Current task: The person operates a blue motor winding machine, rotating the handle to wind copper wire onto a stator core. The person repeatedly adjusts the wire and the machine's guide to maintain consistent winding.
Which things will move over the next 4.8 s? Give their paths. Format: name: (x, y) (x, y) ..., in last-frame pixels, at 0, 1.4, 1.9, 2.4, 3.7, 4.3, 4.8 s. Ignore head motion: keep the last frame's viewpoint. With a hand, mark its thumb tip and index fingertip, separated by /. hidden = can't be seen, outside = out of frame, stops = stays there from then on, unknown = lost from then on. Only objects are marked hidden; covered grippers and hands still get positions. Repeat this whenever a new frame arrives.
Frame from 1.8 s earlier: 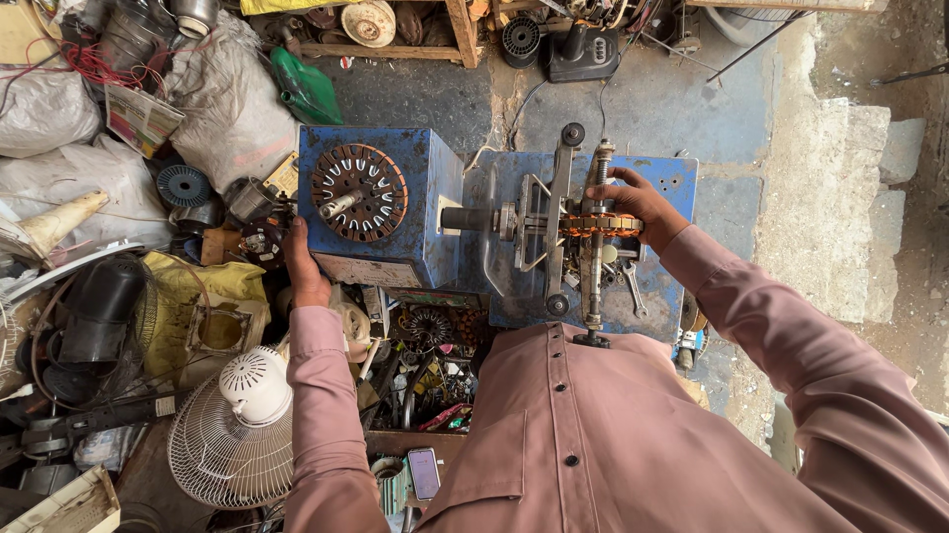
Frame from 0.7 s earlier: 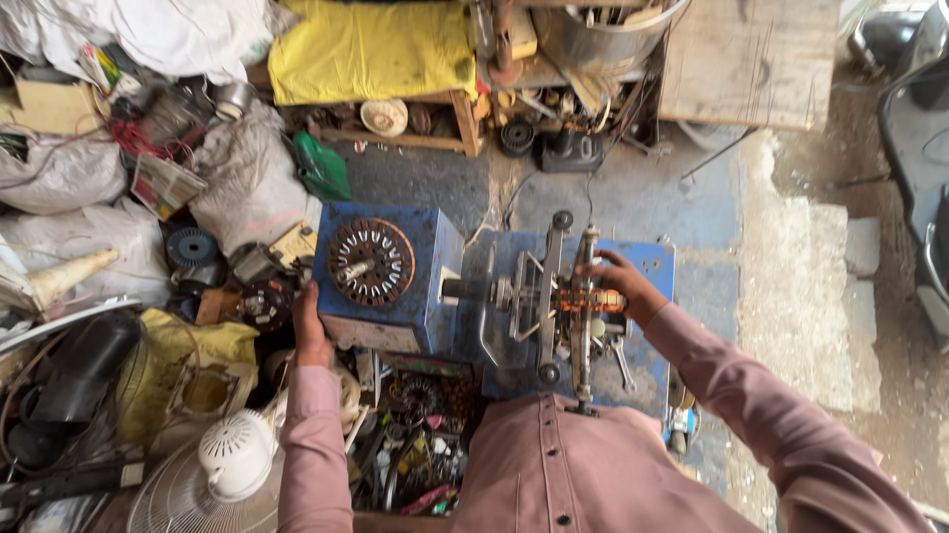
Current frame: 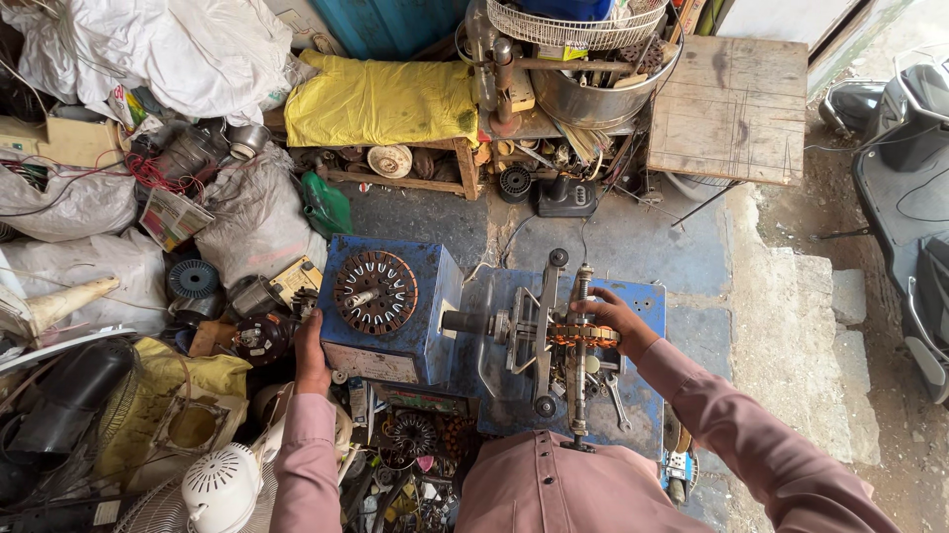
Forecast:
copper-wound stator on a shaft: (583, 336) (588, 356) (592, 350) (604, 345) (623, 349) stops
left hand: (315, 312)/(329, 307) (303, 333)/(314, 325) (313, 328)/(320, 322) (416, 364)/(414, 357) (602, 350)/(596, 342) (603, 369)/(598, 363) (602, 352)/(591, 353)
right hand: (576, 307)/(579, 292) (583, 326)/(587, 307) (586, 321)/(591, 303) (581, 368)/(617, 338) (608, 378)/(613, 364) (617, 365)/(620, 362) (613, 372)/(617, 367)

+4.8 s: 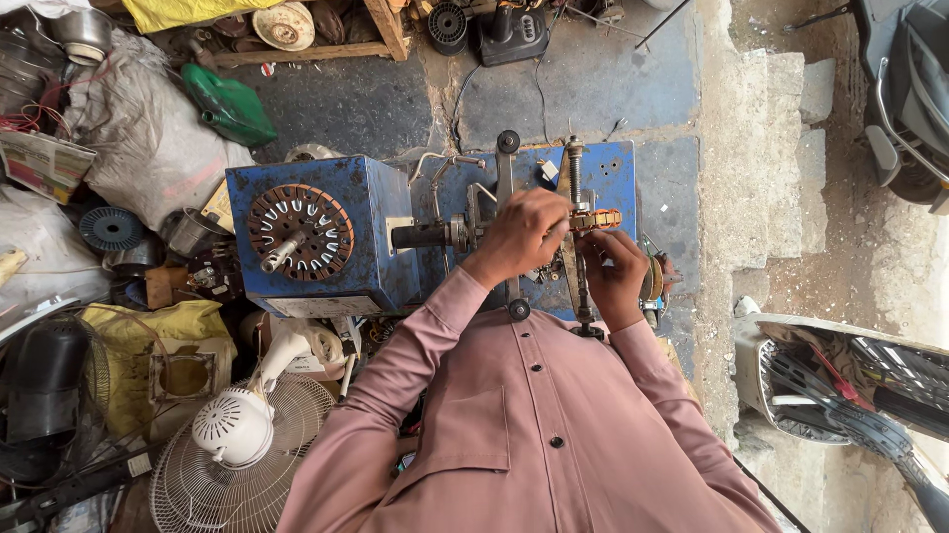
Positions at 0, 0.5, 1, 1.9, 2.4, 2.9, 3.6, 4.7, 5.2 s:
copper-wound stator on a shaft: (590, 221) (583, 215) (584, 209) (563, 211) (558, 212) (567, 212) (563, 213) (550, 211) (549, 210)
left hand: (567, 223)/(557, 226) (569, 154)/(561, 165) (564, 119)/(559, 120) (555, 133)/(551, 141) (565, 136)/(565, 117) (203, 240)/(207, 237) (280, 312)/(257, 316) (393, 307)/(415, 311) (277, 318)/(279, 309)
right hand: (582, 240)/(585, 234) (630, 209)/(611, 203) (636, 196)/(614, 195) (595, 189)/(580, 181) (568, 211)/(555, 202) (579, 148)/(561, 169) (546, 181)/(559, 172) (537, 181)/(540, 160) (538, 183)/(542, 161)

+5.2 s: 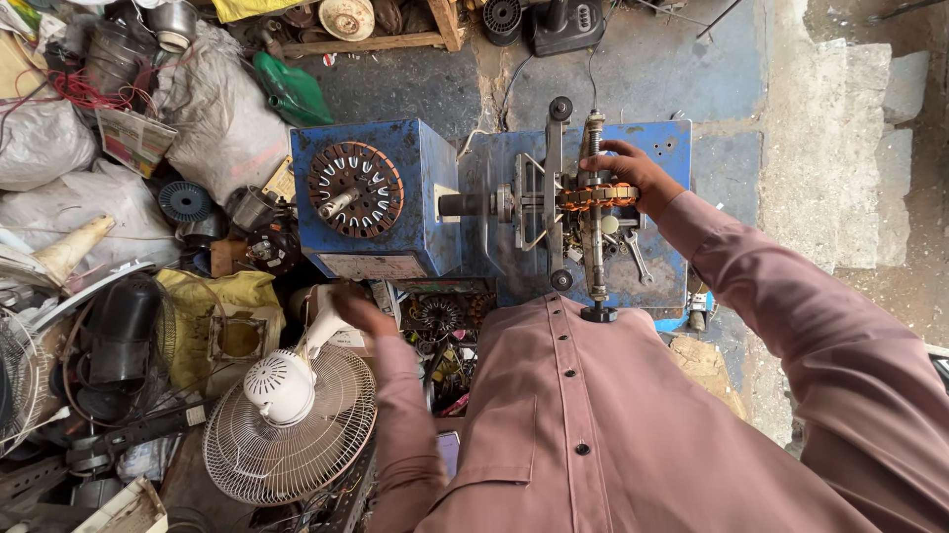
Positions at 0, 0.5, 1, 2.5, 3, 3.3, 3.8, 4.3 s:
left hand: (327, 289)/(329, 282) (296, 224)/(295, 221) (303, 222)/(316, 215) (307, 226)/(320, 221) stops

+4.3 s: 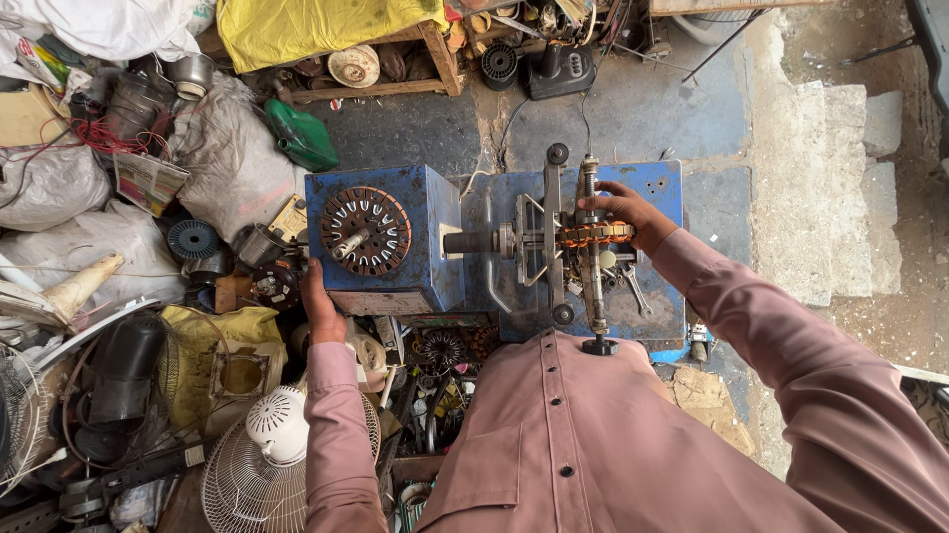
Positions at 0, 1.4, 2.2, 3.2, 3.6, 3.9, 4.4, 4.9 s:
copper-wound stator on a shaft: (596, 234) (593, 234) (598, 233) (596, 235) (596, 222) (597, 216) (601, 215) (603, 223)
left hand: (310, 261)/(327, 258) (309, 263)/(320, 252) (310, 261)/(326, 256) (315, 263)/(325, 256) (326, 244)/(339, 241) (326, 239)/(337, 231) (326, 242)/(336, 234) (323, 249)/(337, 246)
right hand: (584, 206)/(592, 187) (583, 207)/(588, 188) (586, 204)/(592, 187) (586, 206)/(591, 188) (587, 194)/(590, 178) (586, 186)/(592, 171) (592, 188)/(598, 172) (591, 192)/(597, 176)

